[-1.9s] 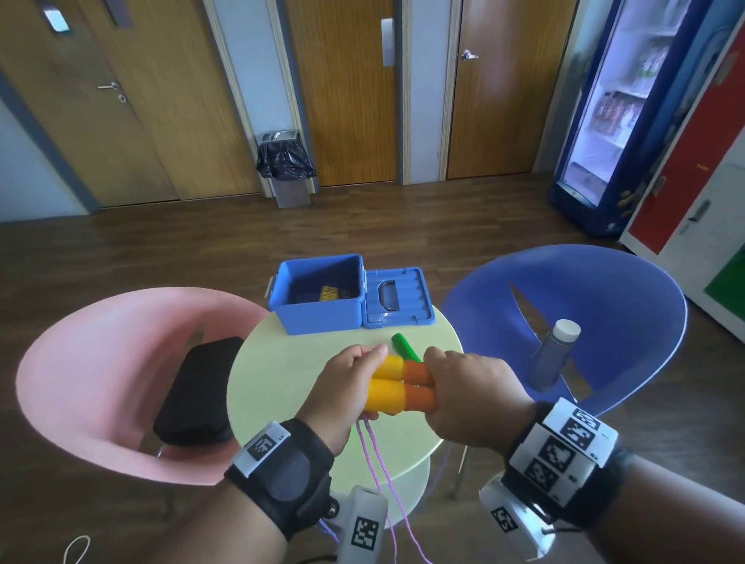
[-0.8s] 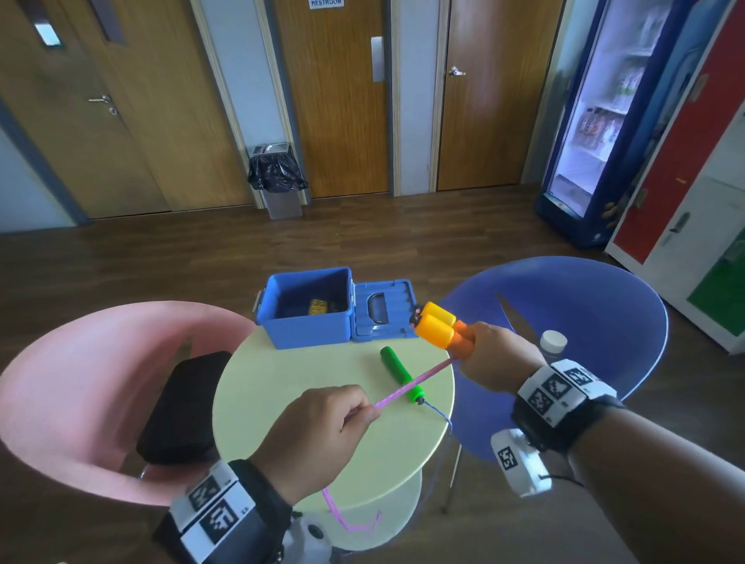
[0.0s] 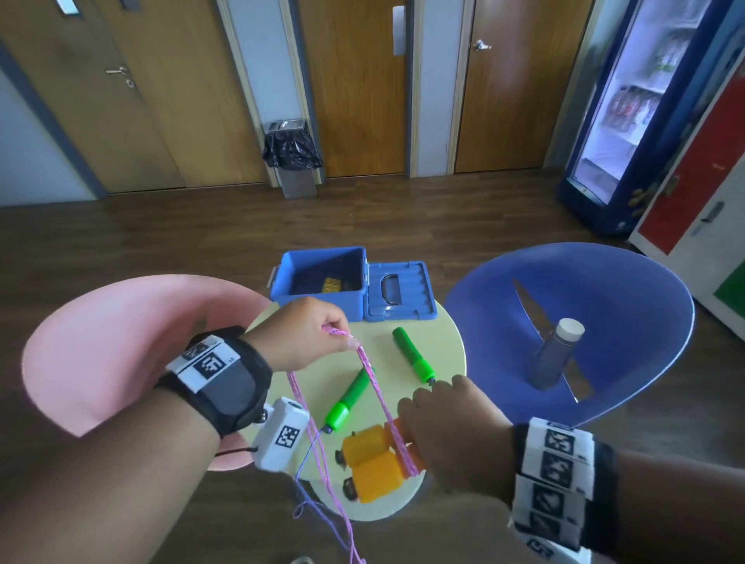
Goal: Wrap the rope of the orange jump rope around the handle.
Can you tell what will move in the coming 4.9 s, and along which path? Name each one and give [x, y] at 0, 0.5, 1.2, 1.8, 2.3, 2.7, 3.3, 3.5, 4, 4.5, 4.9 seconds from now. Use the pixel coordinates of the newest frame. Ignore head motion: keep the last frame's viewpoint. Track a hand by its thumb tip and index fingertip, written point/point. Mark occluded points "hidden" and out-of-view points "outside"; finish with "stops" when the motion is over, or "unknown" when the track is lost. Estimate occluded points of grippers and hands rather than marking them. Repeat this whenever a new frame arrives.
orange jump rope with pink cord: [402, 451] [396, 386] [393, 291] [395, 265] [383, 333] [387, 393] [381, 375] [382, 390] [374, 352] [362, 322] [355, 293]
left hand: [357, 348]/[342, 348] [362, 378]/[364, 372] [370, 317]/[370, 348] [379, 305]/[388, 317] [392, 360]/[375, 375] [383, 377]/[368, 380] [374, 357]/[359, 363] [368, 355]/[357, 369] [340, 310]/[342, 331] [335, 297]/[361, 296] [351, 325]/[360, 314]
right hand: [418, 436]/[417, 423] [405, 403]/[403, 381] [395, 310]/[407, 293] [393, 282]/[403, 264] [412, 328]/[407, 319] [407, 378]/[403, 369] [402, 364]/[399, 346] [401, 375]/[399, 357] [393, 361]/[391, 336] [359, 336]/[382, 303] [371, 322]/[391, 292]

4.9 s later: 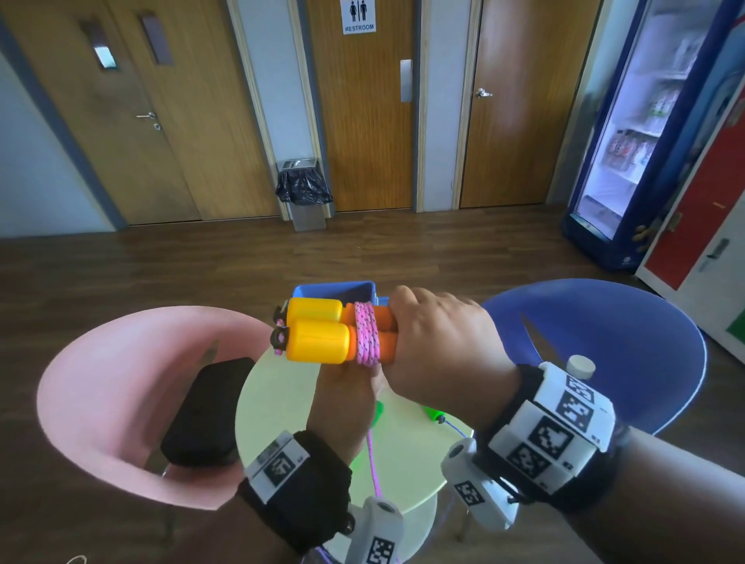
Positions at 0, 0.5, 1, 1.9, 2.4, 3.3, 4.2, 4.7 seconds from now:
orange jump rope with pink cord: [370, 333] [375, 320] [381, 398] [386, 424] [399, 465] [365, 422] [363, 398] [413, 321]
left hand: [365, 362]/[374, 352] [383, 369]/[400, 391] [378, 412]/[370, 417] [363, 386]/[350, 386] [373, 403]/[361, 401] [344, 365]/[340, 373] [343, 372]/[349, 372] [370, 424]/[349, 435]
right hand: [385, 361]/[405, 333] [395, 331]/[406, 310] [408, 387]/[403, 387] [418, 415]/[419, 404] [439, 445]/[440, 439] [378, 436]/[383, 411] [375, 415]/[382, 397] [431, 331]/[415, 303]

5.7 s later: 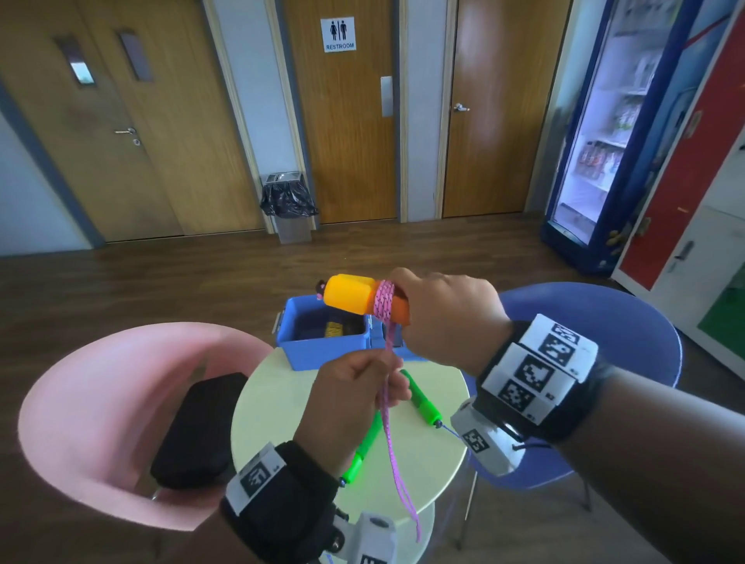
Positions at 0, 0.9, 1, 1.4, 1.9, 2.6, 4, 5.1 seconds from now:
orange jump rope with pink cord: [388, 302] [396, 466] [397, 469] [395, 439] [399, 416] [366, 325] [362, 266] [374, 291]
left hand: [387, 360]/[403, 371] [391, 443]/[381, 445] [391, 443]/[380, 449] [391, 416]/[380, 422] [389, 384]/[376, 405] [379, 348]/[371, 372] [384, 336]/[397, 337] [380, 329]/[399, 343]
right hand: [408, 314]/[404, 287] [420, 446]/[419, 434] [420, 449]/[419, 434] [398, 455]/[383, 384] [390, 365]/[419, 368] [401, 290]/[409, 318] [385, 219]/[413, 239] [413, 256]/[420, 279]

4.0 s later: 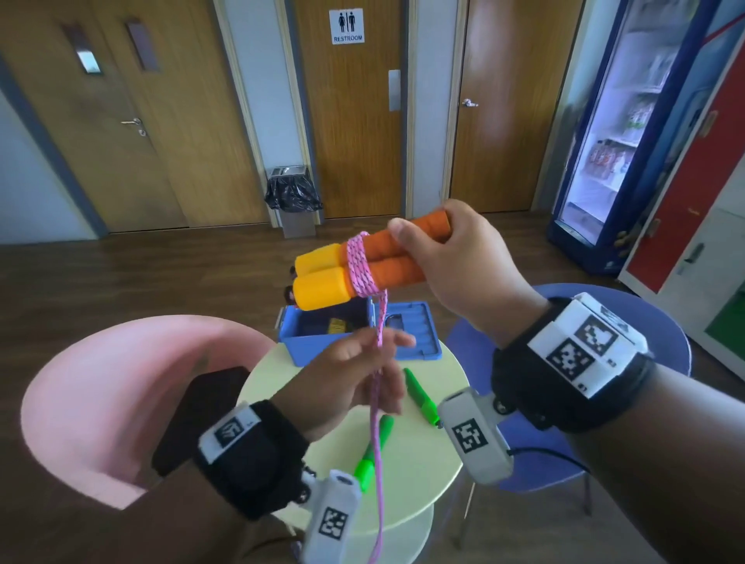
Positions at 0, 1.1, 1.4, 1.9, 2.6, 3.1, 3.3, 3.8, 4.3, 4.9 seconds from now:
orange jump rope with pink cord: [368, 264] [380, 290] [386, 298] [394, 333] [390, 344] [392, 329] [393, 337] [405, 341] [410, 340] [415, 346]
left hand: [390, 337]/[403, 338] [385, 329]/[404, 344] [395, 346]/[411, 362] [404, 358]/[387, 364] [395, 331]/[376, 355] [375, 319]/[375, 352] [368, 327]/[366, 356] [381, 340]/[366, 371] [376, 340]/[369, 374] [376, 344]/[369, 379]
right hand: [394, 217]/[422, 237] [421, 255]/[428, 279] [418, 270]/[438, 283] [382, 319]/[411, 313] [389, 317]/[408, 301] [389, 359]/[385, 345] [408, 360]/[391, 356] [422, 356]/[399, 362] [434, 361]/[410, 332] [431, 385]/[425, 326]

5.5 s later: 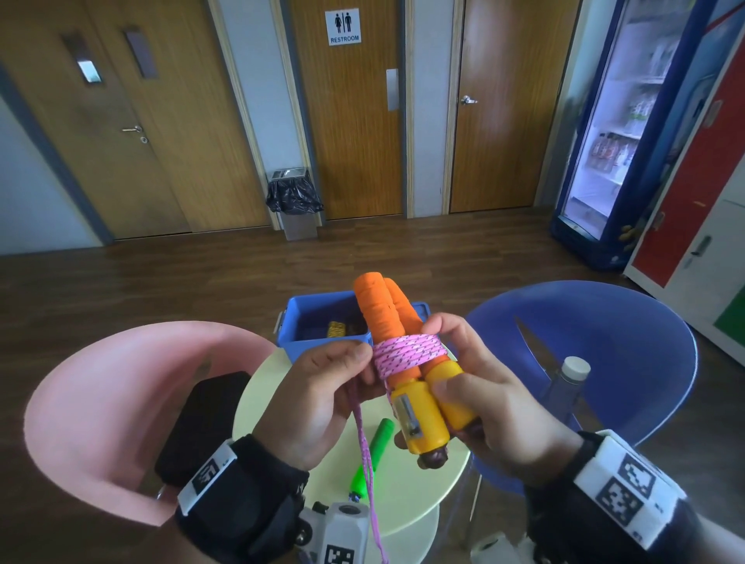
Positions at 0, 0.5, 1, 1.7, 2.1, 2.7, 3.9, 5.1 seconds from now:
orange jump rope with pink cord: [409, 358] [415, 343] [428, 341] [424, 345] [426, 351] [411, 349] [255, 300] [223, 291]
left hand: [378, 355]/[365, 384] [394, 326]/[417, 352] [419, 333]/[408, 361] [394, 340]/[376, 374] [390, 345]/[382, 377] [372, 328]/[369, 359] [244, 286]/[226, 314] [207, 287]/[193, 313]
right hand: [431, 393]/[419, 342] [431, 371]/[406, 326] [410, 352]/[410, 342] [429, 352]/[404, 349] [434, 359]/[401, 362] [416, 343]/[379, 371] [236, 325]/[248, 321] [211, 304]/[226, 295]

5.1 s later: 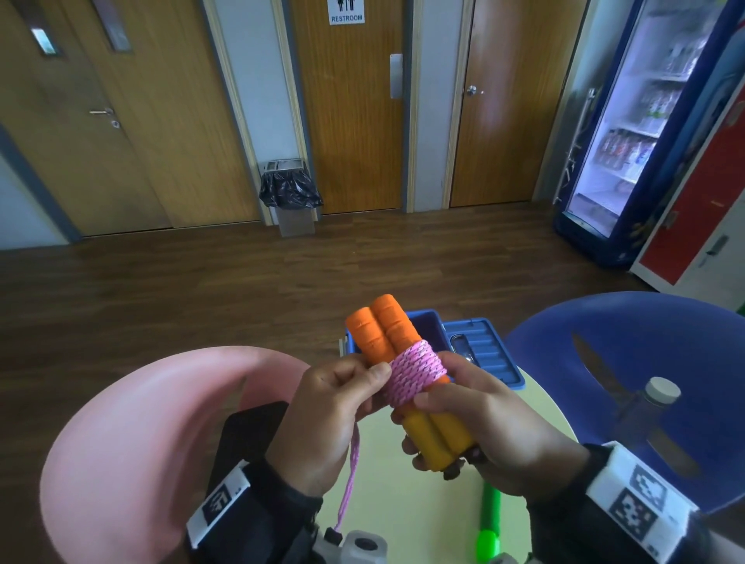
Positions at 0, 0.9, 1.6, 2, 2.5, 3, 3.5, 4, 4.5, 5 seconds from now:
orange jump rope with pink cord: [413, 376] [405, 367] [394, 386] [392, 393] [426, 383] [577, 368] [637, 375] [612, 378] [401, 378] [345, 385]
left hand: [384, 368]/[372, 409] [391, 355]/[411, 370] [362, 372]/[355, 405] [357, 385]/[345, 413] [424, 362]/[395, 401] [559, 354]/[545, 390] [628, 377]/[608, 413] [579, 362]/[595, 384] [383, 362]/[356, 407] [298, 380]/[299, 410]
right hand: [421, 405]/[402, 374] [425, 383]/[383, 423] [392, 400]/[379, 401] [402, 402]/[367, 420] [451, 403]/[422, 400] [607, 396]/[557, 402] [670, 402]/[602, 404] [615, 374]/[564, 404] [422, 389]/[390, 396] [355, 374]/[325, 422]

